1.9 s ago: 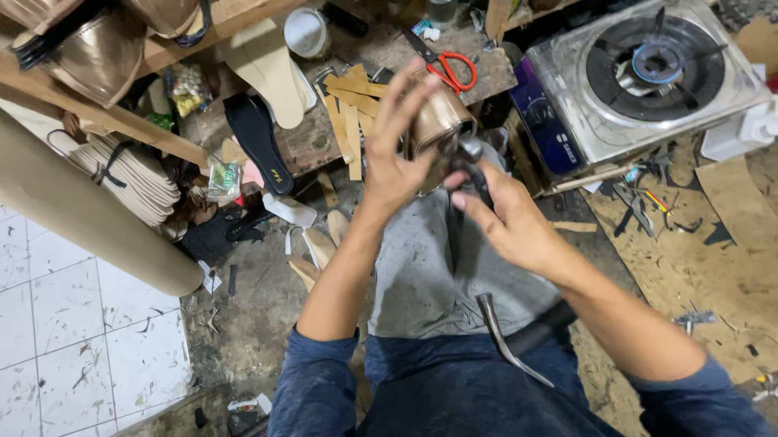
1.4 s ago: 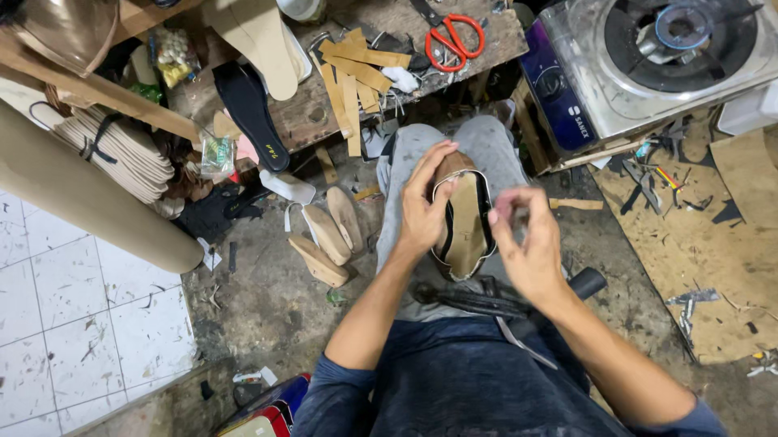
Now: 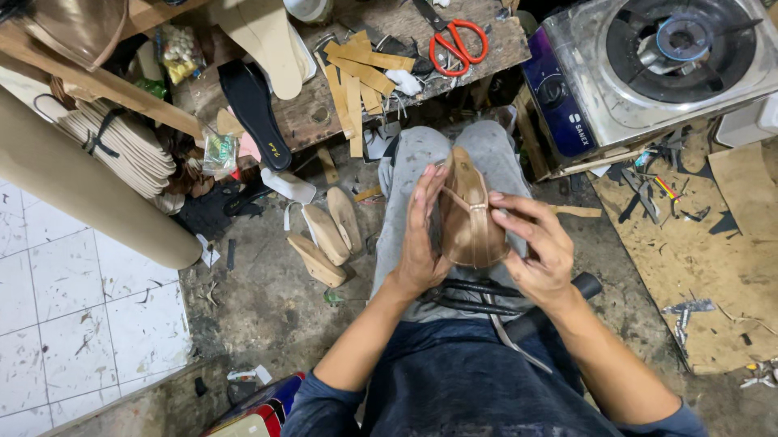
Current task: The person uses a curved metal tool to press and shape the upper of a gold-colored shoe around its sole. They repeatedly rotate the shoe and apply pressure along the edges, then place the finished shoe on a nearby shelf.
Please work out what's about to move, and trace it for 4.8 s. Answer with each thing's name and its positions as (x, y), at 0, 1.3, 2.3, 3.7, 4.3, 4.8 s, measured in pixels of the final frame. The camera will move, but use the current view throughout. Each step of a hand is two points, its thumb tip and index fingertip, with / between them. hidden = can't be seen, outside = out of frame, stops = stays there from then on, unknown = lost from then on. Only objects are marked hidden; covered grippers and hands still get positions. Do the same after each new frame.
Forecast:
gold shoe on a last: (468, 212) (392, 188) outside (607, 82) (453, 156) (461, 153)
black metal lasting pincers: (474, 296) (474, 296) (474, 296) (474, 296) (453, 291) (494, 232)
left hand: (473, 235)/(422, 189) (326, 186)/(346, 177) (463, 213)/(476, 196) (471, 164)/(463, 119) (418, 178)/(395, 159) (460, 165)/(455, 130)
right hand: (494, 236)/(495, 210) (452, 189)/(417, 153) outside (667, 90)/(620, 107) (464, 299)/(464, 273) (477, 240)/(477, 228)

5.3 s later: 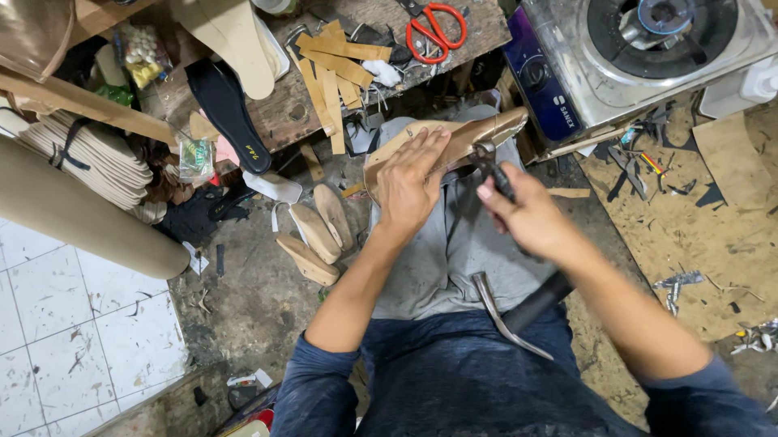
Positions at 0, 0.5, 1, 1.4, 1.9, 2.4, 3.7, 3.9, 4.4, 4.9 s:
black metal lasting pincers: (498, 182) (497, 179) (449, 195) (446, 189) (475, 169) (484, 154) (494, 161) (487, 159) (492, 163) (464, 223)
left hand: (441, 165)/(444, 130) (402, 190)/(406, 159) (406, 193)/(411, 161) (426, 165)/(423, 136) (429, 166)/(428, 128) (444, 156)/(451, 115) (463, 145)/(468, 110) (464, 148)/(470, 114) (463, 145)/(470, 117) (476, 144)/(473, 120)
right hand: (480, 188)/(488, 192) (474, 188)/(473, 186) (448, 218)/(461, 207) (459, 209)/(466, 195) (496, 198)/(490, 175) (511, 187)/(505, 167) (504, 187)/(505, 174) (517, 192)/(507, 172) (516, 187)/(506, 170) (471, 245)/(473, 225)

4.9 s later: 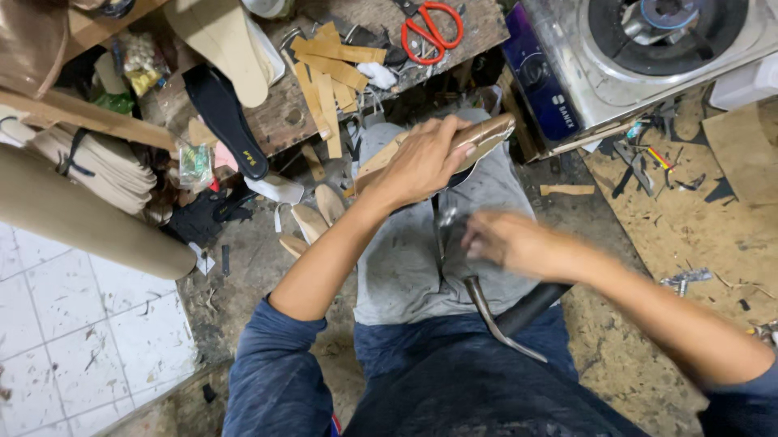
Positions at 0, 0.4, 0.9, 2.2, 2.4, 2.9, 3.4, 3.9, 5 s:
black metal lasting pincers: (459, 226) (458, 308) stops
curved metal hammer with black handle: (523, 313) (530, 315) (669, 224) (529, 164) (492, 176) (483, 174) (461, 198) (432, 191) (454, 189)
left hand: (468, 148)/(466, 124) (467, 152)/(466, 119) (449, 171)/(461, 125) (449, 168)/(451, 138) (451, 167)/(455, 141) (404, 176)/(394, 136) (395, 171)/(385, 136) stops
right hand: (464, 249)/(467, 228) (537, 310)/(506, 283) (602, 233)/(614, 217) (498, 173)/(503, 173) (480, 184)/(490, 169) (470, 188)/(478, 180) (438, 197)/(446, 188) (431, 198)/(442, 191) (454, 191)/(461, 184)

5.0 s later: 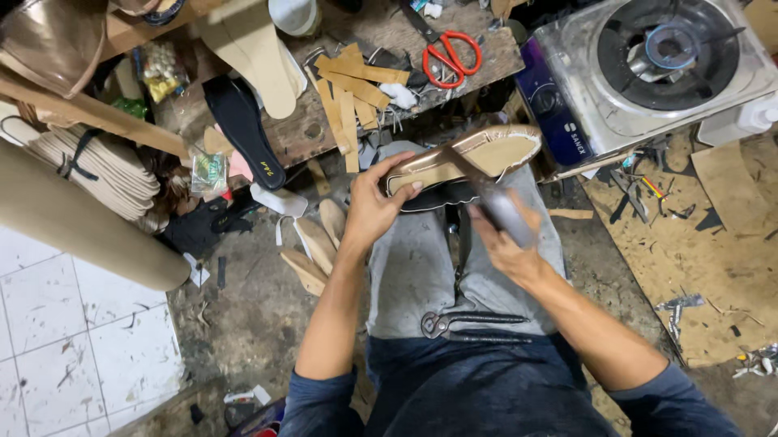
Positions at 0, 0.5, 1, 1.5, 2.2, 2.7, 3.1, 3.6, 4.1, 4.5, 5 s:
gold shoe on a last: (462, 165) (461, 167) (459, 170) (464, 196) (476, 161) (465, 171) (458, 173) (461, 173) (462, 165) (456, 161) (456, 160)
black metal lasting pincers: (472, 325) (472, 325) (472, 325) (472, 325) (472, 325) (452, 327) (466, 268) (466, 221) (458, 206) (454, 201) (488, 178)
curved metal hammer with black handle: (496, 204) (557, 169) (579, 163) (550, 353) (554, 348) (540, 337) stops
left hand: (416, 188)/(412, 156) (415, 188)/(411, 155) (415, 191)/(406, 155) (412, 223)/(388, 185) (459, 197)/(474, 129) (444, 196)/(444, 161) (433, 196)/(436, 166) (431, 208)/(441, 175) (429, 189)/(443, 160) (448, 176)/(444, 147) (449, 178)/(451, 137)
right hand: (475, 209)/(482, 202) (523, 181)/(524, 178) (552, 176)/(541, 196) (559, 333)/(577, 318) (552, 296)/(558, 276) (469, 339)/(468, 311) (463, 268)/(451, 267) (462, 240)/(469, 232) (456, 222)/(471, 220) (453, 216)/(467, 207) (480, 209)/(485, 200)

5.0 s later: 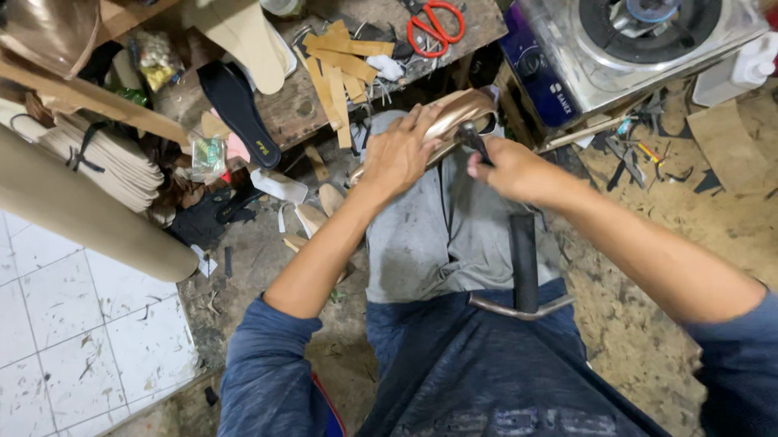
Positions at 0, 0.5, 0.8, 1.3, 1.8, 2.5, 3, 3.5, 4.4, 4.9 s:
black metal lasting pincers: (475, 143) (472, 139) (475, 140) (474, 164) (455, 220) (433, 188) (420, 190) (422, 188) (432, 184) (436, 182)
left hand: (437, 144)/(436, 103) (438, 145)/(437, 103) (449, 132)/(445, 97) (458, 120)/(459, 86) (425, 180)/(426, 120) (406, 189)/(412, 140) (401, 188)/(412, 140) (400, 175)/(408, 137) (413, 166)/(413, 126) (417, 164)/(416, 126)
right hand: (468, 172)/(473, 163) (496, 169)/(494, 150) (501, 159)/(496, 146) (490, 197)/(482, 187) (458, 237)/(455, 232) (424, 206)/(434, 197) (455, 218)/(445, 201) (456, 212)/(450, 197) (449, 207)/(455, 196) (441, 203)/(451, 198)

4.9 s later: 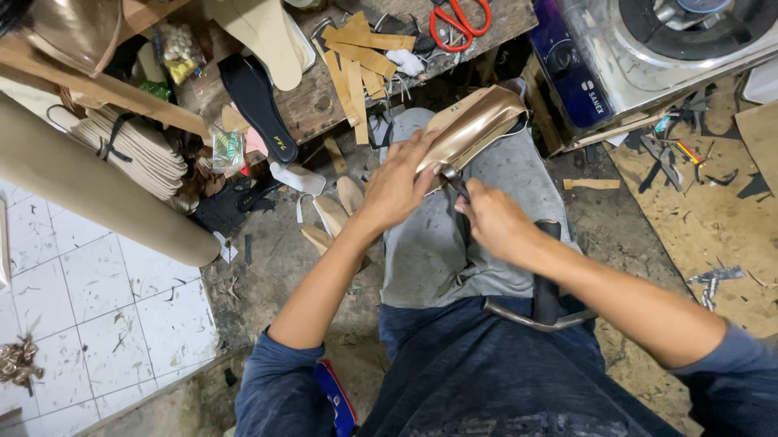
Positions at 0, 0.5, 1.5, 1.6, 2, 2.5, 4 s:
gold shoe on a last: (466, 134) (467, 131) (492, 138) (491, 140) (494, 135) (491, 132) (485, 146)
black metal lasting pincers: (456, 185) (451, 300) (496, 288) stops
curved metal hammer with black handle: (546, 297) (546, 297) (615, 213) (657, 189) (536, 185) (477, 212) (583, 118)
left hand: (436, 165)/(436, 125) (439, 161)/(430, 134) (457, 188)/(448, 148) (459, 184)/(453, 148) (458, 188)/(452, 152) (451, 185)/(452, 147) (450, 186)/(449, 152)
right hand: (460, 205)/(471, 200) (460, 315)/(460, 295) (608, 241)/(607, 212) (595, 224)/(592, 186) (507, 210)/(512, 191) (484, 219)/(495, 206) (560, 140)/(568, 119)

